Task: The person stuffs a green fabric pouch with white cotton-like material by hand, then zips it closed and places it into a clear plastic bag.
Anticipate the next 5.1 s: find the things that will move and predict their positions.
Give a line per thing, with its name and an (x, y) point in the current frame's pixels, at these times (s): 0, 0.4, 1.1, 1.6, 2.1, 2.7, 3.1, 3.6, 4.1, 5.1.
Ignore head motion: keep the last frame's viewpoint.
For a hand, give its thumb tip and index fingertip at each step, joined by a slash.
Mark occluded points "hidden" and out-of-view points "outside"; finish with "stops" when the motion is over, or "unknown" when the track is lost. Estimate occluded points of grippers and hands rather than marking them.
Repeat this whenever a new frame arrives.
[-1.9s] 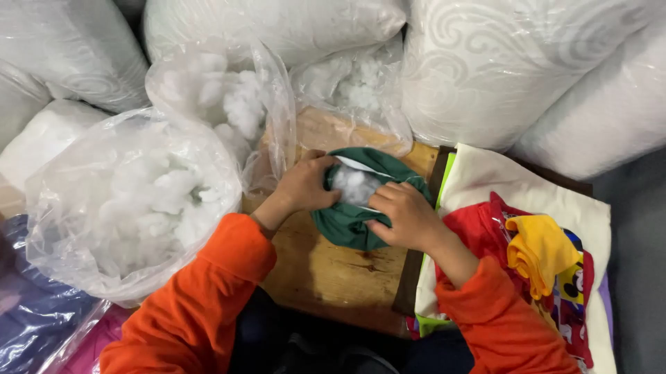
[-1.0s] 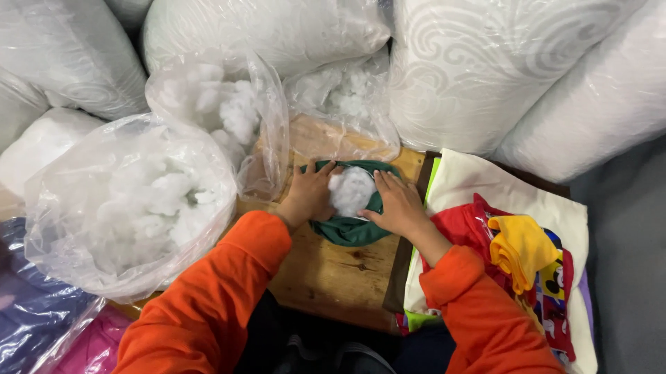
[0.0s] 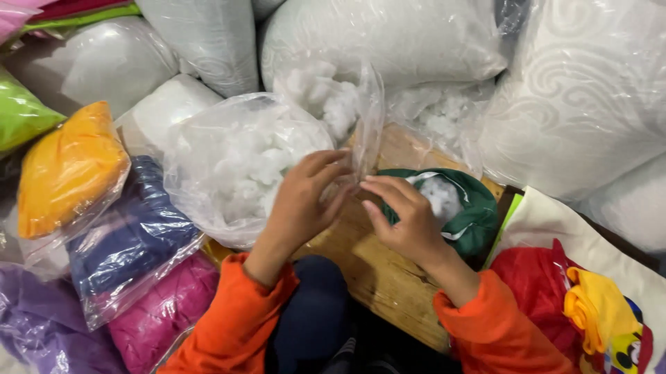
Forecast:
green fabric pouch: (442, 211) (442, 211) (442, 211) (442, 211) (442, 212) (448, 217) (448, 224) (443, 212) (434, 226) (456, 219)
clump of white stuffing: hidden hidden (285, 147) (482, 194) (427, 199) (438, 207) (456, 233) (462, 214) (442, 221) hidden
left hand: (349, 187)/(352, 172) (241, 204)/(226, 150) (286, 155)/(282, 142) (444, 198)/(478, 172) (415, 188)/(416, 160) (435, 194)/(426, 183) (452, 212)/(461, 209) (436, 223)/(465, 187) (431, 227)/(420, 214) (425, 193)/(444, 178)
right hand: (363, 202)/(360, 186) (257, 193)/(247, 145) (296, 155)/(294, 145) (477, 207)/(488, 193) (440, 216)/(434, 207) (444, 212)/(439, 201) (442, 228)/(446, 210) (476, 199)/(476, 191) (447, 233)/(450, 240) (499, 219)/(518, 232)

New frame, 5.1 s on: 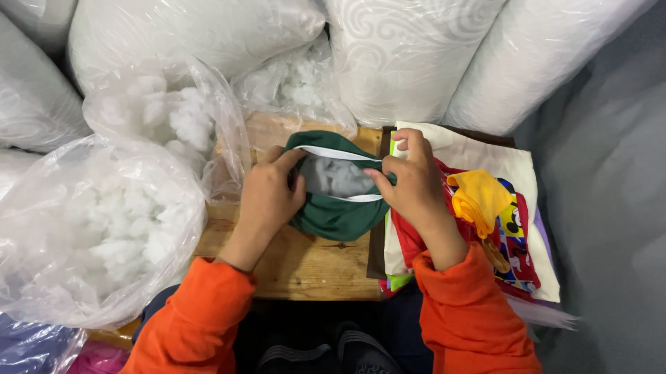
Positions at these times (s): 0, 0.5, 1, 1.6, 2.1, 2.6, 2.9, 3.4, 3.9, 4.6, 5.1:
green fabric pouch: (336, 187) (338, 179) (315, 179) (346, 193) (335, 181) (337, 188) (330, 176) (327, 169) (317, 182) (313, 202) (313, 205)
left hand: (296, 177)/(306, 154) (307, 167)/(309, 145) (263, 147)/(258, 127) (303, 152)/(314, 154) (296, 158)/(287, 147) (288, 160)/(289, 147) (332, 181)/(305, 130) (318, 209)/(315, 200) (321, 189)/(316, 187) (296, 200)/(301, 192) (284, 203)/(284, 181)
right hand: (369, 171)/(388, 176) (370, 171)/(368, 167) (363, 166)/(355, 172) (375, 144)/(367, 159) (390, 149)/(400, 139) (341, 213)/(334, 181) (353, 194)/(340, 185) (347, 220)/(342, 184) (343, 199)/(340, 198) (328, 215)/(328, 182) (329, 243)/(347, 206)

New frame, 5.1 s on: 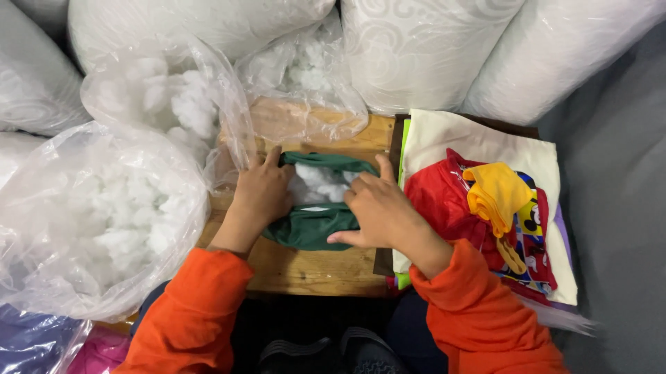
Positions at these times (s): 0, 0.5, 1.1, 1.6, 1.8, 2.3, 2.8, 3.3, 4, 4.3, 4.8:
green fabric pouch: (318, 199) (320, 211) (325, 207) (329, 196) (324, 185) (330, 195) (324, 198) (319, 181) (327, 159) (324, 157) (319, 179)
left hand: (288, 197)/(288, 174) (285, 192)/(284, 185) (313, 203)/(305, 204) (315, 193)/(326, 184) (317, 189)/(319, 183) (347, 228)/(328, 195) (306, 228)/(314, 173) (308, 190)/(306, 163) (294, 200)/(300, 165) (294, 177)/(301, 164) (295, 218)/(307, 176)
right hand: (333, 241)/(354, 203) (319, 264)/(344, 226) (338, 256)/(336, 203) (369, 227)/(360, 202) (352, 192)/(359, 195) (352, 226)/(349, 202) (330, 220)/(319, 171) (320, 191)/(315, 155) (352, 202)/(332, 167) (332, 200)/(322, 176) (333, 181)/(334, 170)

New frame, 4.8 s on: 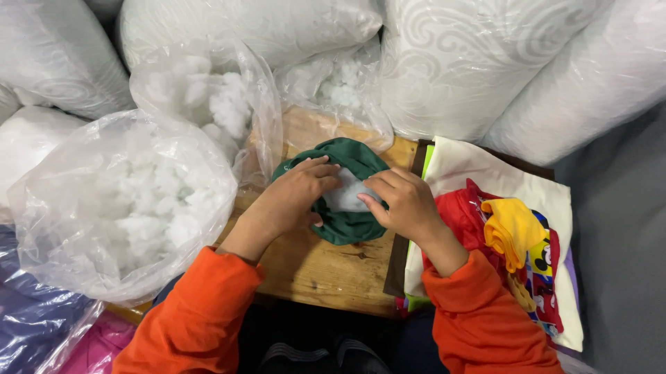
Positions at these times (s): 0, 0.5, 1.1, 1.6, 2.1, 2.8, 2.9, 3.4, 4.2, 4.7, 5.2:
green fabric pouch: (338, 191) (348, 191) (356, 190) (356, 190) (356, 190) (340, 184) (340, 180) (341, 184) (334, 215) (342, 201) (340, 208)
clump of white stuffing: hidden hidden hidden (170, 220) (195, 183) (342, 188) (342, 181) (343, 188) (361, 209) (348, 164) (337, 187)
left hand: (318, 227)/(335, 187) (320, 198)/(324, 180) (173, 263)/(137, 202) (178, 246)/(168, 217) (183, 223)/(178, 164) (320, 190)/(335, 188) (315, 188)/(342, 175) (331, 195)/(333, 184) (333, 204)/(332, 186) (308, 168)/(304, 131) (316, 184)/(325, 162)
right hand: (361, 195)/(363, 184) (339, 201)/(341, 198) (179, 254)/(146, 197) (176, 224)/(155, 218) (209, 193)/(194, 159) (334, 212)/(339, 203) (343, 205)/(342, 191) (353, 194)/(347, 178) (381, 241)/(375, 197) (373, 185)/(373, 163) (345, 200)/(337, 184)

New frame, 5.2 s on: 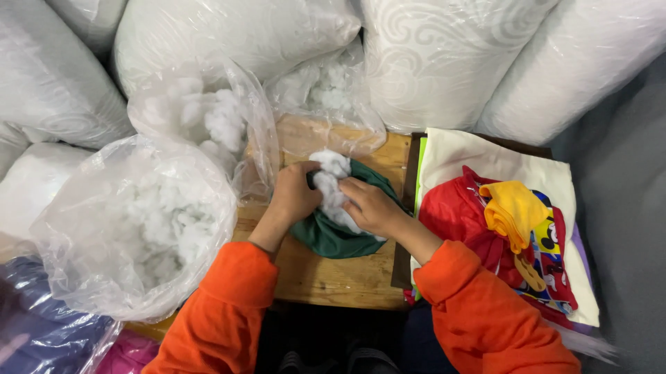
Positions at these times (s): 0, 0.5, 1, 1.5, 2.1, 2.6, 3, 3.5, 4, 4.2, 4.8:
green fabric pouch: (341, 210) (358, 211) (355, 202) (342, 190) (338, 187) (347, 229) (349, 244) (344, 208) (338, 216) (336, 213) (354, 223)
clump of white stuffing: (334, 189) (345, 200) (358, 191) (369, 183) (350, 189) hidden hidden hidden hidden hidden hidden
left hand: (314, 189)/(320, 166) (314, 203)/(312, 198) (318, 194)/(317, 182) (334, 188)/(349, 175) (341, 237)/(332, 200) (351, 226)/(333, 213) (332, 270)/(340, 223) (330, 212)/(331, 216) (342, 216)/(333, 207) (326, 200)/(327, 187) (306, 205)/(309, 212)
right hand: (343, 201)/(334, 186) (353, 214)/(363, 214) (392, 218)/(384, 188) (416, 193)/(419, 173) (345, 226)/(352, 203) (377, 202)/(377, 193) (342, 278)/(343, 235) (379, 209)/(359, 192) (352, 214)/(338, 195) (356, 211)/(336, 190) (369, 224)/(349, 193)

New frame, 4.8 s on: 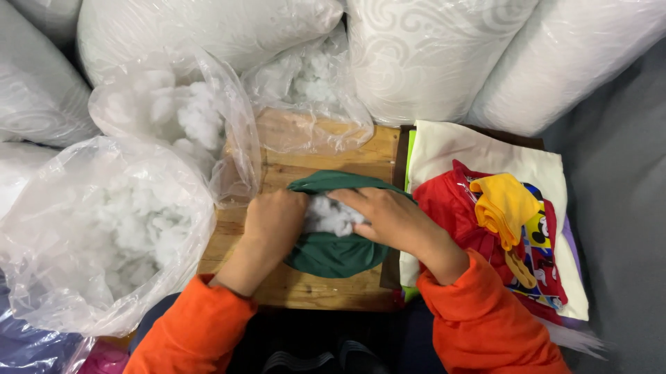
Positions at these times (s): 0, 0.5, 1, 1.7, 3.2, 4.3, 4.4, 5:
green fabric pouch: (341, 223) (328, 216) (321, 220) (325, 217) (325, 211) (324, 201) (328, 193) (335, 202)
left hand: (289, 207)/(294, 214) (336, 216)/(312, 215) (305, 219)/(314, 186) (310, 217)/(309, 207) (320, 199)/(314, 190) (316, 189)/(305, 178) (321, 200)/(313, 175) (315, 181)/(314, 185)
right hand: (355, 228)/(333, 196) (336, 222)/(340, 222) (317, 250)/(312, 217) (333, 252)/(335, 214) (341, 242)/(349, 214) (333, 244)/(355, 224) (333, 240)/(356, 219) (356, 190)/(351, 186)

